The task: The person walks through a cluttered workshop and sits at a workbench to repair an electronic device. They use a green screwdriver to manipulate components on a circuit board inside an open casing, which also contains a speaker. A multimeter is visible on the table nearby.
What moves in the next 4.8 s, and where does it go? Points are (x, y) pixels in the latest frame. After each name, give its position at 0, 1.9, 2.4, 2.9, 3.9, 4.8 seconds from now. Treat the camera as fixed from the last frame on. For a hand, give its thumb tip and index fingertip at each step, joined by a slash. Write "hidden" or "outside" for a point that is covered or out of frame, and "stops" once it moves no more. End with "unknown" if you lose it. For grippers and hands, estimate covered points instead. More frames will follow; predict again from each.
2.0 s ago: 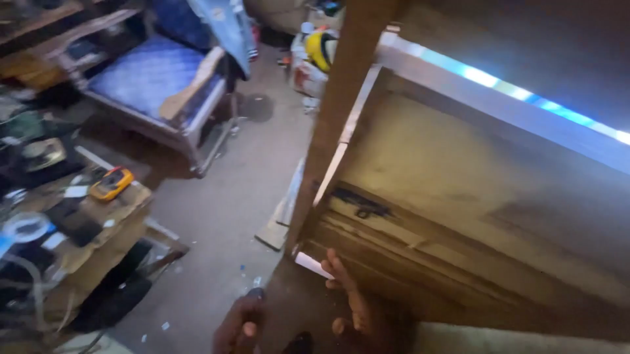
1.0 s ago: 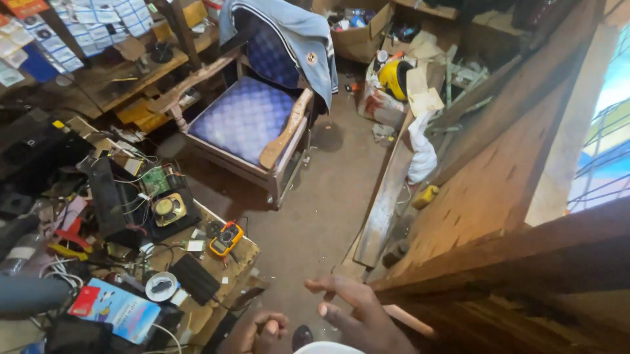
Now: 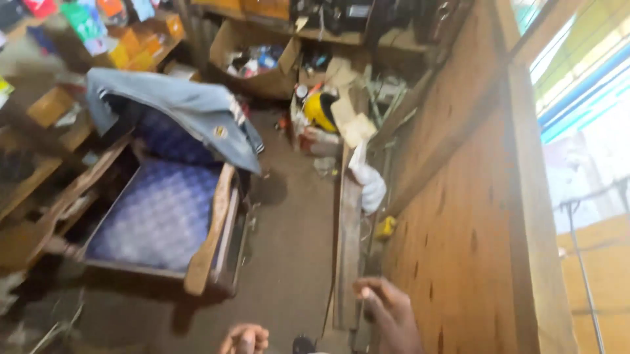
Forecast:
right hand: (364, 287)/(355, 286) (407, 82)/(401, 93) (405, 71)/(400, 79) (379, 44)/(375, 50) (375, 29)/(365, 41) (373, 67)/(361, 84)

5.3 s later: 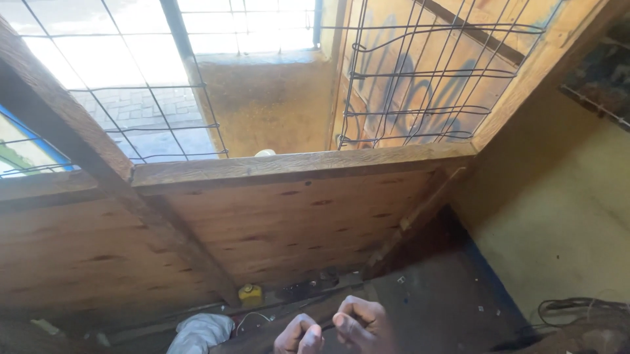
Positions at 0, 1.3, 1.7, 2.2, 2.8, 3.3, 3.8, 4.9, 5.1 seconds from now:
left hand: (316, 326)/(315, 347) outside outside outside outside outside outside outside outside
right hand: (334, 315)/(342, 334) outside outside outside outside outside outside outside outside

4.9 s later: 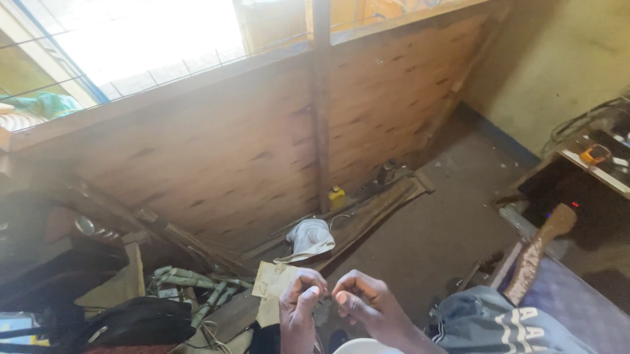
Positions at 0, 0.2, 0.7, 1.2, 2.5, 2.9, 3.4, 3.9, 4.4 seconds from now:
left hand: (317, 290)/(322, 290) (332, 291)/(336, 269) (351, 284)/(356, 290) (330, 292)/(336, 305) (326, 291)/(338, 306) (326, 293)/(338, 308) (327, 294)/(337, 310) (336, 294)/(346, 309) (350, 288)/(357, 306)
right hand: (339, 294)/(336, 299) (352, 294)/(348, 297) (371, 291)/(365, 295) (344, 301)/(340, 304) (351, 292)/(348, 294) (350, 296)/(346, 297) (350, 295)/(346, 297) (356, 292)/(353, 295) (371, 287)/(365, 290)

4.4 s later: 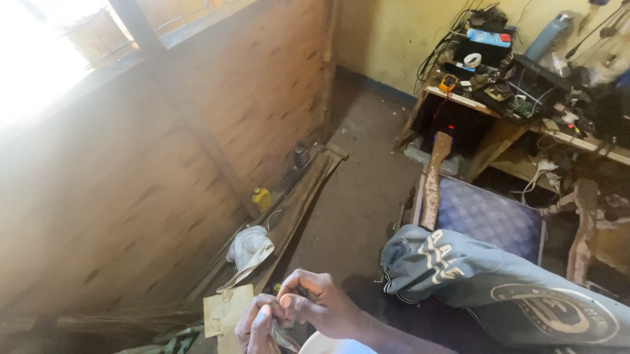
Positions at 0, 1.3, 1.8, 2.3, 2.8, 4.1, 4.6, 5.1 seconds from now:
left hand: (269, 307)/(283, 320) (227, 316)/(245, 325) (236, 293)/(253, 301) (267, 229)/(281, 241) (297, 160)/(304, 172) (347, 71)/(352, 84) (345, 62)/(349, 70) (384, 35)/(385, 38)
right hand: (284, 299)/(284, 302) (245, 311)/(247, 312) (255, 291)/(258, 292) (284, 223)/(286, 231) (308, 156)/(307, 164) (379, 74)/(374, 83) (405, 28)/(398, 37) (444, 10)/(435, 19)

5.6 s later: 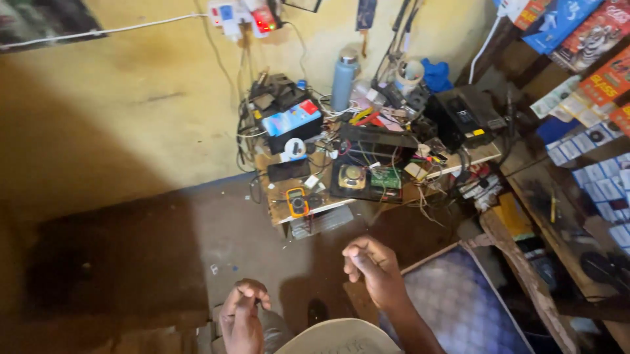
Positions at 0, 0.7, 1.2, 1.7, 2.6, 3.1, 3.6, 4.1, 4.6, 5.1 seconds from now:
left hand: (250, 294)/(255, 299) (258, 182)/(264, 192) (249, 142)/(255, 151) (261, 127)/(267, 134) (349, 131)/(357, 137) (319, 172)/(331, 177) (335, 144)/(345, 150) (393, 150)/(398, 153) (398, 155)/(405, 164) (394, 160)/(397, 167)
right hand: (352, 251)/(345, 256) (387, 179)/(382, 184) (366, 147)/(361, 151) (365, 126)/(360, 133) (437, 94)/(432, 104) (396, 104)/(393, 116) (411, 95)/(406, 107) (450, 86)/(444, 96) (438, 108)/(436, 119) (413, 148)/(410, 158)

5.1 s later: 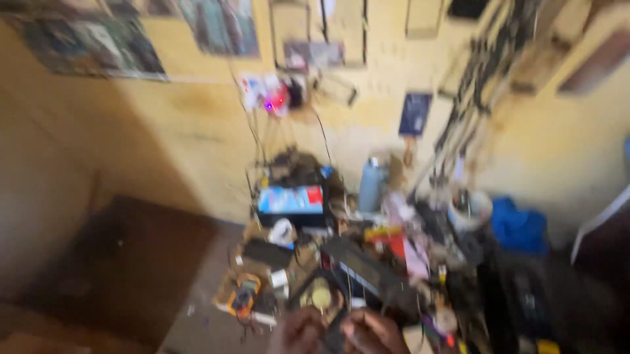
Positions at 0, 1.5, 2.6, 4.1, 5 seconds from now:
left hand: (319, 323)/(316, 337) outside outside outside outside
right hand: (348, 325)/(345, 336) outside outside outside outside

